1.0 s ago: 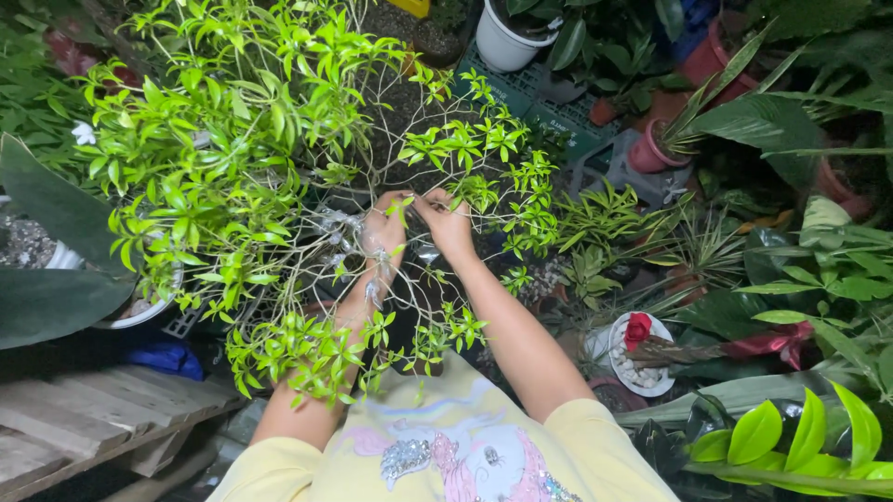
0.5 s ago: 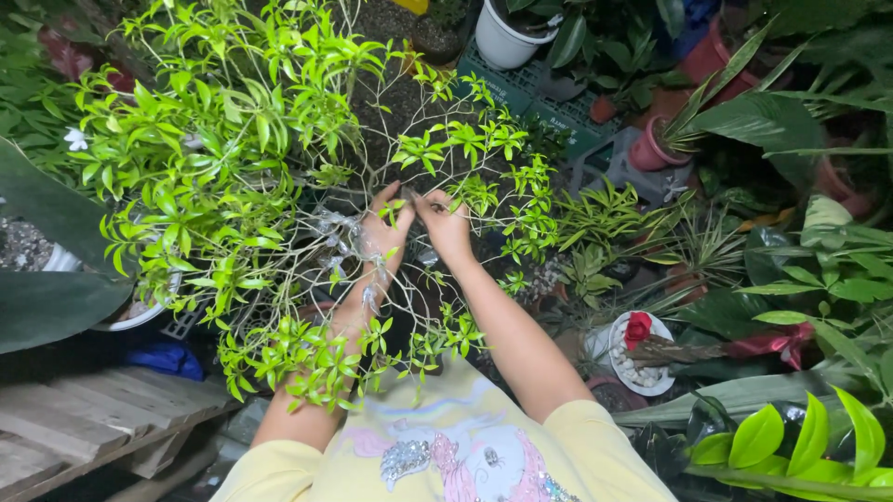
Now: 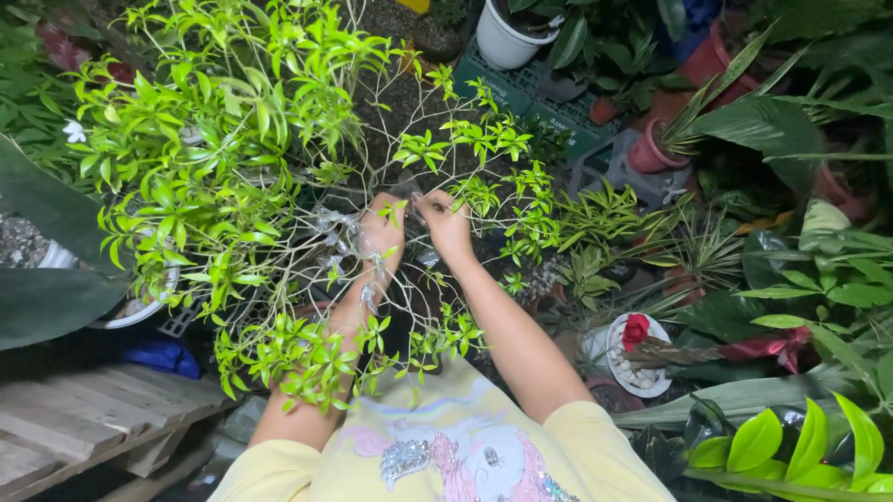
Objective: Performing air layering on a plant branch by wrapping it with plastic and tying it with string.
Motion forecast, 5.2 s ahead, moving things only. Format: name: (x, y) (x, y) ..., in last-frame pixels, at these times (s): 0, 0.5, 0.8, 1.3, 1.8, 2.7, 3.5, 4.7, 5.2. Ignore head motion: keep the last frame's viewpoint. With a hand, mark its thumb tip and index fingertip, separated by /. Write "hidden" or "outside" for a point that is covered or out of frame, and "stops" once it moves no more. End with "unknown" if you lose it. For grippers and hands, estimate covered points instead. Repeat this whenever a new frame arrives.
small clear plastic wrap: (406, 191) (415, 188) (416, 190) (415, 195) (410, 199) (401, 196) (402, 191) (417, 195) (419, 207)
left hand: (401, 201)/(398, 207) (411, 206)/(411, 190) (411, 198)/(411, 195) (406, 199)/(407, 192) (401, 216)/(400, 185) (401, 212)/(404, 194) stops
right hand: (415, 197)/(416, 209) (418, 201)/(421, 210) (419, 209)/(420, 210) (416, 213)/(419, 206) (416, 208)/(417, 207) (415, 210)/(415, 209) (413, 218)/(413, 210) (420, 196)/(420, 191) (421, 190)/(431, 189)

